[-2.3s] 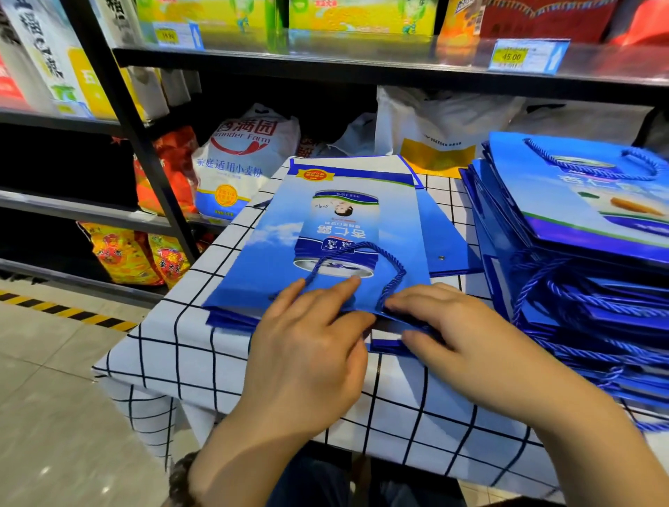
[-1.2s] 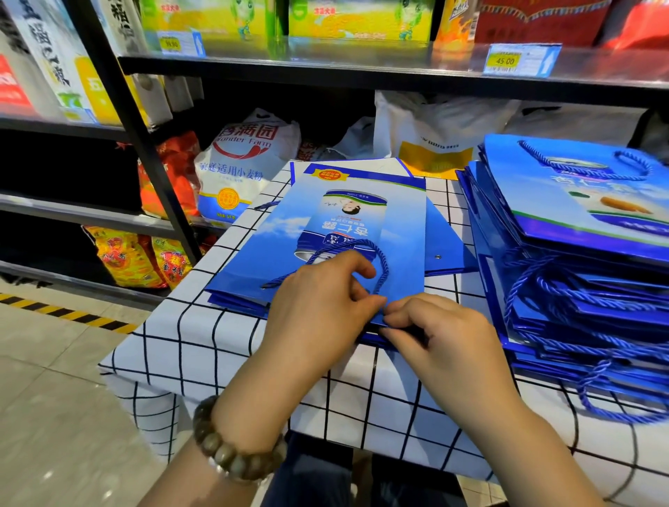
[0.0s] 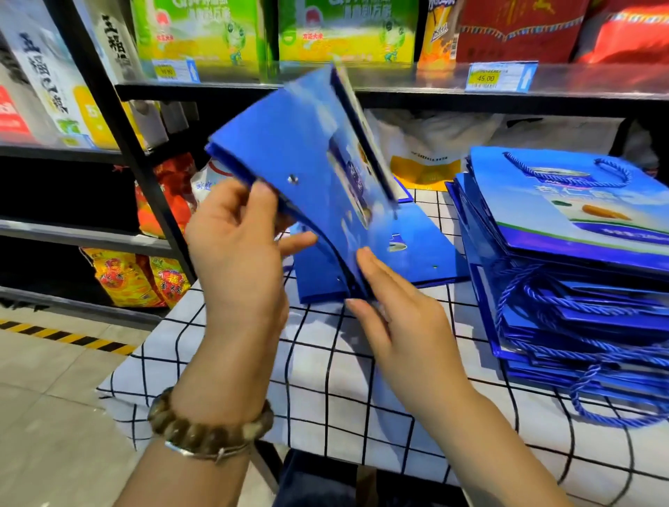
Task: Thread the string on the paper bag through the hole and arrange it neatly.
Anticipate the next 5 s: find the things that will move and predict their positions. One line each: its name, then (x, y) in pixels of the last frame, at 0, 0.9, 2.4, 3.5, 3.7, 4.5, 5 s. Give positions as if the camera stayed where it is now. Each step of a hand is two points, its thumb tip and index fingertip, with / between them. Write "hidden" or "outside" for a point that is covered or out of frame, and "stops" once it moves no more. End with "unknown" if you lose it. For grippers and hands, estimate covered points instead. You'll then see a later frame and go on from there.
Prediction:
blue paper gift bag: (319, 172) (365, 253) (360, 243) (359, 240) (360, 243) stops
left hand: (268, 178)/(287, 181) (321, 324)/(324, 300) (389, 257)/(409, 263) (322, 238)/(327, 244) (314, 268)/(318, 257) (288, 301)/(302, 290) (318, 300)/(300, 311)
right hand: (347, 298)/(354, 251) (407, 294)/(392, 282) (416, 291)/(405, 266) (321, 279)/(325, 288) (323, 275)/(325, 280) (321, 286)/(294, 272) (321, 289)/(295, 263)

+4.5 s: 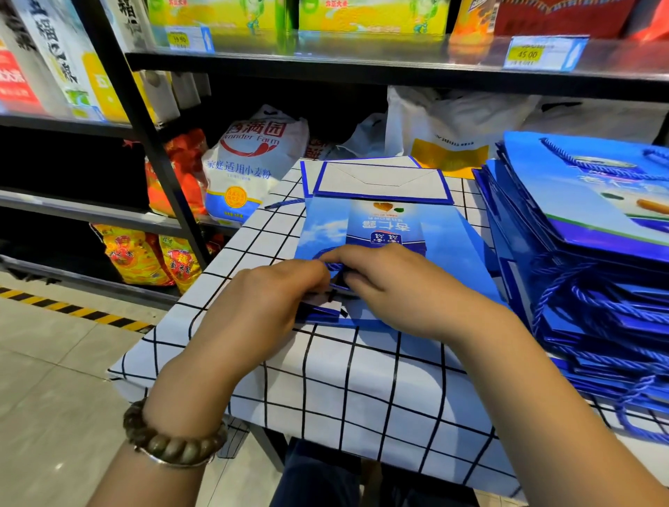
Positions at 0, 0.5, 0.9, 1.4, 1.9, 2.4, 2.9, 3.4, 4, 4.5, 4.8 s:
blue paper gift bag: (385, 238) (385, 237) (390, 241) (390, 243) (374, 258) (346, 252) outside outside outside outside (638, 196)
blue paper gift bag: hidden hidden hidden hidden hidden hidden (407, 217) (407, 217) (407, 217) (407, 217) (392, 220)
left hand: (310, 292)/(325, 281) (339, 292)/(319, 301) (334, 293)/(324, 307) (346, 308)/(323, 299) (294, 257)/(274, 276) (234, 229)/(231, 251) (529, 25)/(450, 95) (581, 193)/(527, 198) (642, 253)/(603, 217) (553, 209)/(532, 176) (414, 288)/(403, 243)
right hand: (344, 276)/(315, 260) (343, 279)/(316, 251) (349, 290)/(336, 281) (364, 259)/(367, 273) (445, 278)/(456, 260) (422, 223)/(448, 233) outside outside (660, 254)/(655, 220) outside outside

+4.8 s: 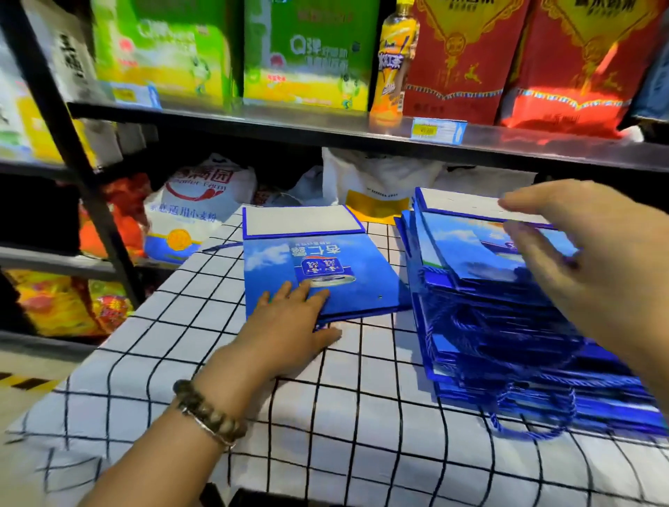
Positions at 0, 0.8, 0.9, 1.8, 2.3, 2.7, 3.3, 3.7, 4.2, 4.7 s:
blue paper gift bag: (314, 261) (271, 291) (269, 292) (268, 295) (267, 294) (266, 294) (269, 296) (275, 294) (261, 306) (259, 305)
left hand: (338, 321)/(330, 281) (230, 385)/(239, 377) (230, 382)/(249, 376) (246, 360)/(254, 342) (293, 368)/(286, 354) (316, 310)/(309, 324) (341, 356)/(327, 364) (346, 339)/(341, 331) (307, 386)/(300, 379) (303, 371)/(298, 375)
right hand: (501, 228)/(491, 209) (321, 367)/(319, 364) (322, 361)/(318, 359) (248, 366)/(253, 364) (295, 326)/(291, 329) (272, 398)/(268, 382) (333, 321)/(332, 321) (345, 318)/(344, 335) (331, 336)/(338, 356) (318, 344)/(332, 365)

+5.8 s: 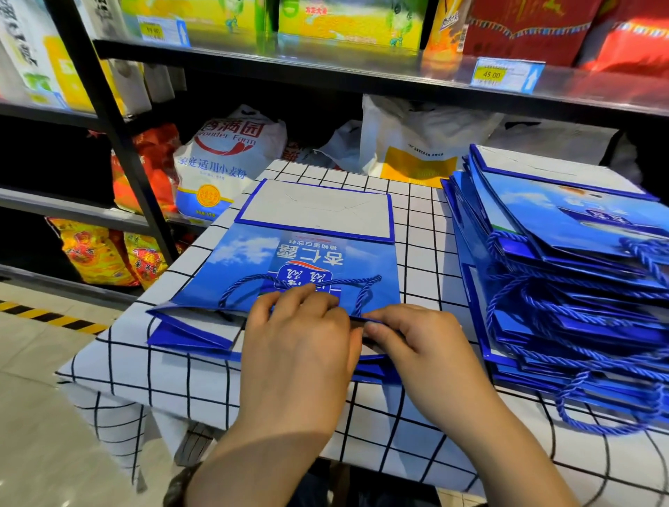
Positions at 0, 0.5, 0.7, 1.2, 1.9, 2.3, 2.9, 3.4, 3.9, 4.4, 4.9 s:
blue paper gift bag: (305, 267) (306, 267) (307, 268) (307, 272) (306, 256) (352, 170) (348, 264) (348, 261) (345, 263) (356, 263) (344, 262)
left hand: (356, 330)/(339, 346) (348, 343)/(342, 347) (350, 340)/(328, 358) (369, 298)/(367, 292) (375, 257)/(378, 252) (223, 214)/(235, 188) (291, 303)/(279, 330) (433, 329)/(432, 325) (446, 339)/(418, 355) (335, 223)/(347, 243) (275, 353)/(264, 312)
right hand: (364, 319)/(351, 326) (363, 321)/(352, 327) (362, 337)/(363, 331) (361, 365)/(359, 352) (402, 331)/(427, 259) (337, 330)/(348, 267) (452, 377)/(417, 323) (432, 281)/(426, 246) (413, 268)/(402, 233) (351, 341)/(370, 356) (293, 305)/(299, 293)

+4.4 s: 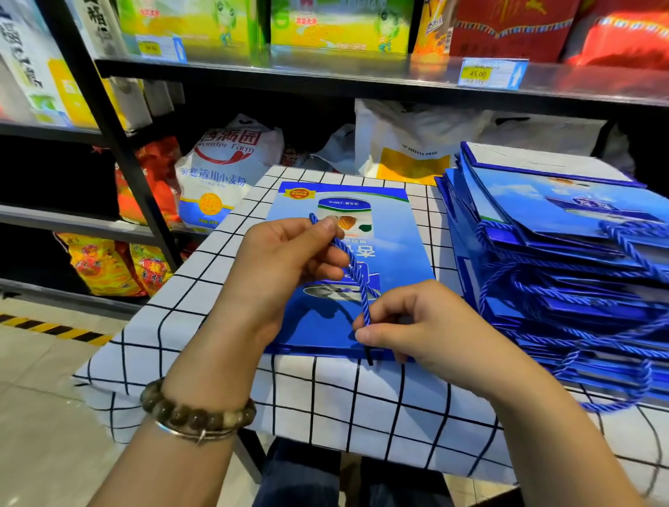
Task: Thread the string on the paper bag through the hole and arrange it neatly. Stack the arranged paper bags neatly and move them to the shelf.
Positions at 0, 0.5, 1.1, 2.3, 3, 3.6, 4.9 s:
blue paper gift bag: (350, 257) (339, 258) (336, 260) (339, 257) (331, 271) (310, 275) (610, 191)
left hand: (329, 221)/(341, 239) (277, 345)/(266, 308) (259, 321)/(255, 307) (270, 328)/(260, 339) (249, 284)/(232, 318) (216, 264)/(209, 290) (518, 169)/(472, 198)
right hand: (349, 332)/(367, 345) (294, 300)/(298, 288) (272, 295)/(267, 291) (282, 297)/(265, 292) (373, 264)/(378, 262) (386, 275)/(406, 281) outside

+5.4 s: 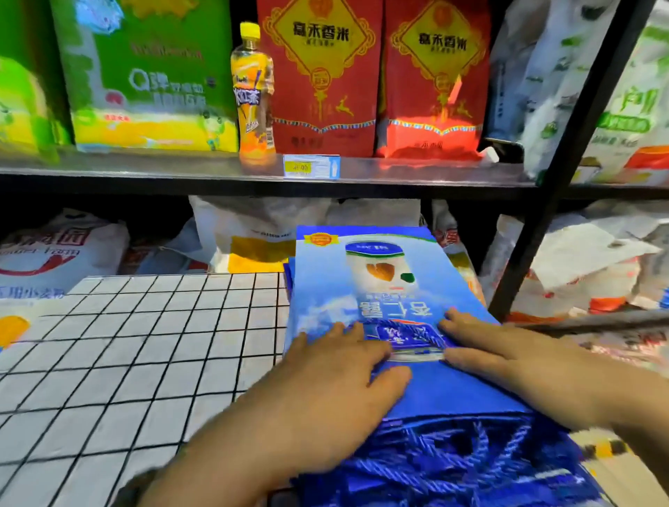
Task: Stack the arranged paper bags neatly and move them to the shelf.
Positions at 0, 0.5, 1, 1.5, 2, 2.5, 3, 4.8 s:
blue paper gift bag: (392, 312) (389, 273) (394, 304) (396, 320) (393, 315) (366, 300) (156, 272) hidden
stack of blue paper gift bags: (418, 408) (418, 408) (400, 357) (400, 371) (396, 365) (366, 356) (182, 343) hidden
left hand: (421, 365)/(408, 341) (343, 309)/(351, 288) (326, 309)/(336, 333) (307, 337)/(312, 361) (324, 321)/(320, 352) (325, 298)/(320, 325) outside unknown

